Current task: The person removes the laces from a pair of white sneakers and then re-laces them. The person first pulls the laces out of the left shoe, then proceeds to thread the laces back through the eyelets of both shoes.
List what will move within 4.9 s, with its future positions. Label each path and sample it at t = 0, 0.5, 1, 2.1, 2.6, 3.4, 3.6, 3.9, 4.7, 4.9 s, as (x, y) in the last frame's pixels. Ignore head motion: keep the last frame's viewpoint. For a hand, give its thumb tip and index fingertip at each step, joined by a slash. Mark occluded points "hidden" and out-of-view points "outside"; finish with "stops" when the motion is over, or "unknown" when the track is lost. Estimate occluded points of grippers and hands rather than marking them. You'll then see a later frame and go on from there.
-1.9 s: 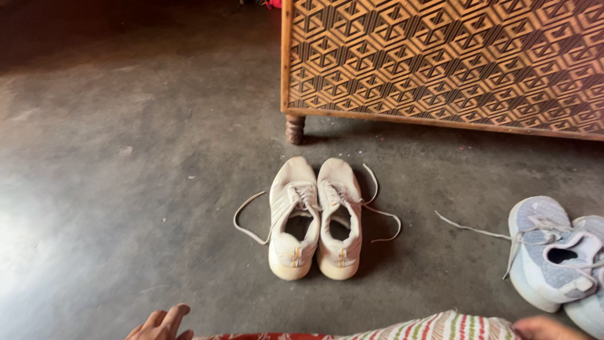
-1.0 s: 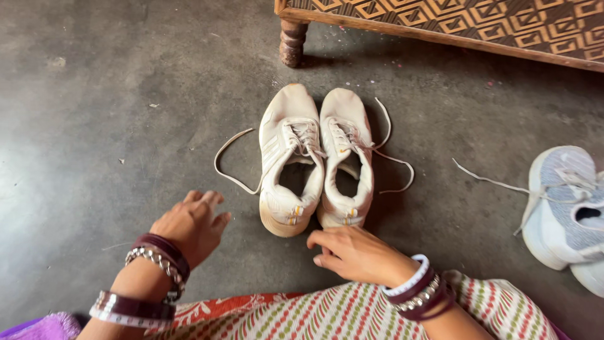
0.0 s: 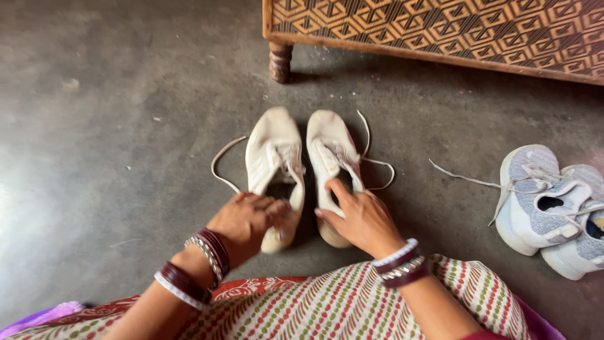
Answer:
white sneaker: (276, 178) (272, 219) (271, 210) (266, 212) stops
white sneaker: (335, 176) (341, 195) stops
white shoelace: (286, 161) (278, 197) (280, 196) (281, 194) (281, 193) (284, 197) (280, 196) (277, 195) (273, 186) (269, 186)
left hand: (272, 225)/(288, 204) (277, 225)/(263, 183) (268, 211)/(273, 178) (267, 200)/(269, 165) (282, 201)/(282, 178) (285, 220)/(292, 173) (284, 214)/(288, 172) (251, 174)/(254, 156) (284, 212)/(291, 183) (284, 213)/(293, 185)
right hand: (323, 212)/(331, 187) (299, 226)/(296, 195) (302, 220)/(296, 190) (295, 212)/(296, 193) (299, 220)/(297, 196) (297, 218)/(303, 204) (294, 215)/(298, 203) (298, 210)/(304, 205) (298, 218)/(297, 205) (300, 219)/(304, 206)

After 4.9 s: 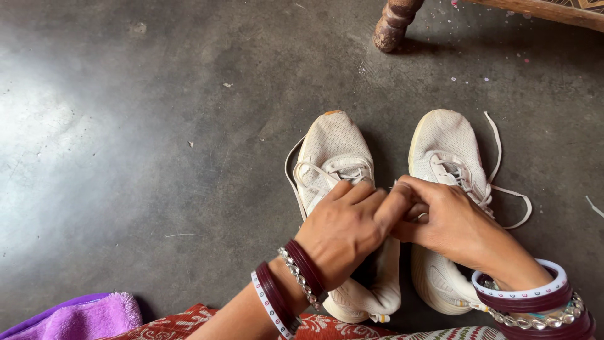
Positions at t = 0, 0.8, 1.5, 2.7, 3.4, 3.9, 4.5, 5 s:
white sneaker: (347, 212) (349, 208) (364, 220) (350, 218) (347, 218) stops
white shoelace: (357, 179) (359, 178) (373, 201) (374, 213) (360, 217) (368, 212) (369, 213) (366, 209)
left hand: (377, 224)/(397, 187) (377, 224)/(360, 175) (354, 214)/(336, 167) (317, 250)/(303, 193) (316, 255)/(312, 205) (319, 257)/(309, 211) (317, 256)/(307, 216) (308, 251)/(303, 212)
right hand: (389, 227)/(395, 209) (387, 224)/(375, 194) (399, 206)/(390, 205) (424, 193)/(423, 206) (344, 237)/(347, 206) (378, 208)/(384, 209) (405, 198)/(407, 177) (395, 209)/(401, 207)

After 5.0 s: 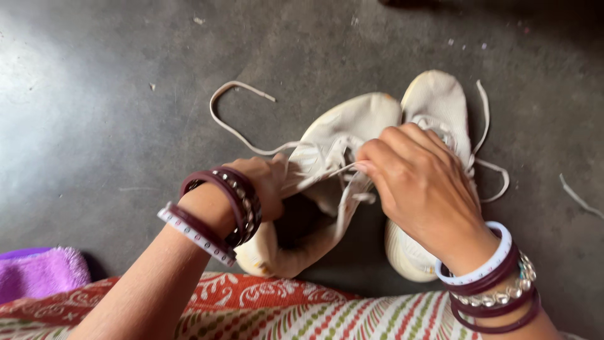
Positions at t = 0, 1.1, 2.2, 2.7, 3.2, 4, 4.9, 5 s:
white sneaker: (319, 181) (324, 185) (320, 141) (317, 146) (325, 149) (314, 171) (309, 170) (308, 170)
white shoelace: (340, 166) (338, 168) (340, 133) (341, 143) (358, 144) (328, 142) (330, 148) (330, 148)
left hand: (277, 209)/(276, 171) (285, 211)/(283, 168) (318, 122)/(284, 94) (300, 170)/(297, 99) (306, 172)/(315, 109) (308, 182)/(308, 127) (299, 182)/(299, 126) (299, 182)/(300, 127)
right hand: (369, 167)/(375, 166) (336, 186)/(340, 186) (348, 142)/(344, 144) (353, 149)/(364, 141) (419, 121)/(405, 101) (334, 186)/(316, 176) (331, 183)/(314, 174) (334, 177)/(320, 169)

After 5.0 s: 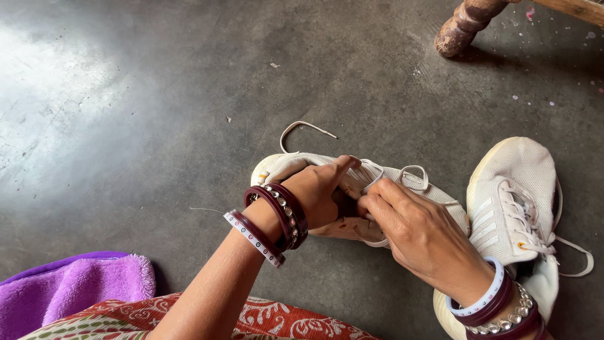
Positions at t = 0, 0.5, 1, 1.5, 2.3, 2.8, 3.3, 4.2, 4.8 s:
white sneaker: (357, 200) (357, 201) (359, 196) (357, 197) (353, 205) (353, 201) (356, 192) (364, 172) (354, 149)
white shoelace: (382, 182) (382, 184) (385, 177) (391, 188) (380, 196) (373, 182) (375, 185) (371, 166) (356, 148)
left hand: (347, 212)/(351, 157) (343, 207)/(350, 158) (346, 204)/(353, 155) (336, 203)/(357, 155) (335, 211)/(351, 165) (349, 207)/(357, 167) (357, 197)/(361, 161) (340, 154)/(342, 135) (320, 131)/(319, 111)
right hand: (384, 211)/(371, 202) (397, 206)/(377, 192) (391, 214)/(371, 203) (418, 173)/(408, 169) (382, 205)/(385, 197) (370, 217)/(365, 208) (376, 212)/(370, 203) (374, 205)/(369, 197) (377, 202)/(370, 187)

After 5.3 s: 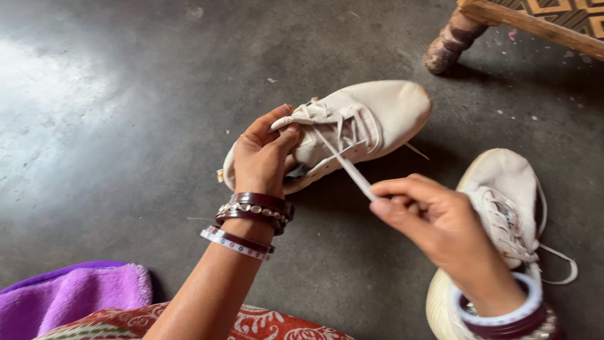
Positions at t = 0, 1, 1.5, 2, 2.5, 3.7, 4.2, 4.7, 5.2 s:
white sneaker: (328, 134) (322, 149) (338, 163) (346, 178) (351, 190) stops
white shoelace: (338, 146) (345, 163) (364, 176) (373, 187) (371, 181) (381, 199) (377, 204) (377, 194) (387, 189)
left hand: (295, 128)/(291, 107) (309, 136)/(306, 113) (331, 151)/(327, 132) (336, 169)/(333, 150) (346, 177)/(340, 161) (342, 166)/(338, 155) (345, 167)/(343, 156) stops
right hand: (383, 211)/(373, 198) (417, 219)/(398, 209) (405, 196)/(382, 194) (445, 265)/(432, 270) (362, 209)/(368, 202) (404, 265)/(407, 260) (379, 198)/(375, 190) (393, 198)/(381, 180) (434, 168)/(434, 155)

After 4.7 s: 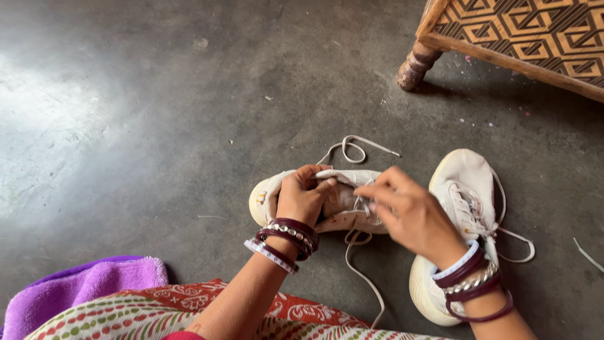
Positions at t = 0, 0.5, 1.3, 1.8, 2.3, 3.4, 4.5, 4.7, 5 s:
white sneaker: (343, 201) (341, 204) (340, 203) (341, 205) (341, 206) (341, 206) (341, 205) (337, 204) (329, 199)
white shoelace: (363, 202) (372, 198) (369, 204) (379, 200) (368, 208) (386, 196) (356, 189) (350, 192) (351, 202)
left hand: (335, 180)/(333, 172) (337, 183)/(336, 174) (337, 184)/(335, 175) (337, 186)/(336, 177) (336, 187)/(335, 179) (337, 190)/(335, 181) (337, 181)/(335, 176) (329, 179)/(327, 174) (321, 175)/(319, 168)
right hand: (377, 206)/(366, 190) (409, 179)/(409, 168) (387, 205)/(378, 192) (419, 184)/(411, 178) (373, 208)/(367, 204) (466, 153)/(461, 146) (351, 209)/(357, 212) (348, 209)/(350, 207) (370, 248)/(370, 248)

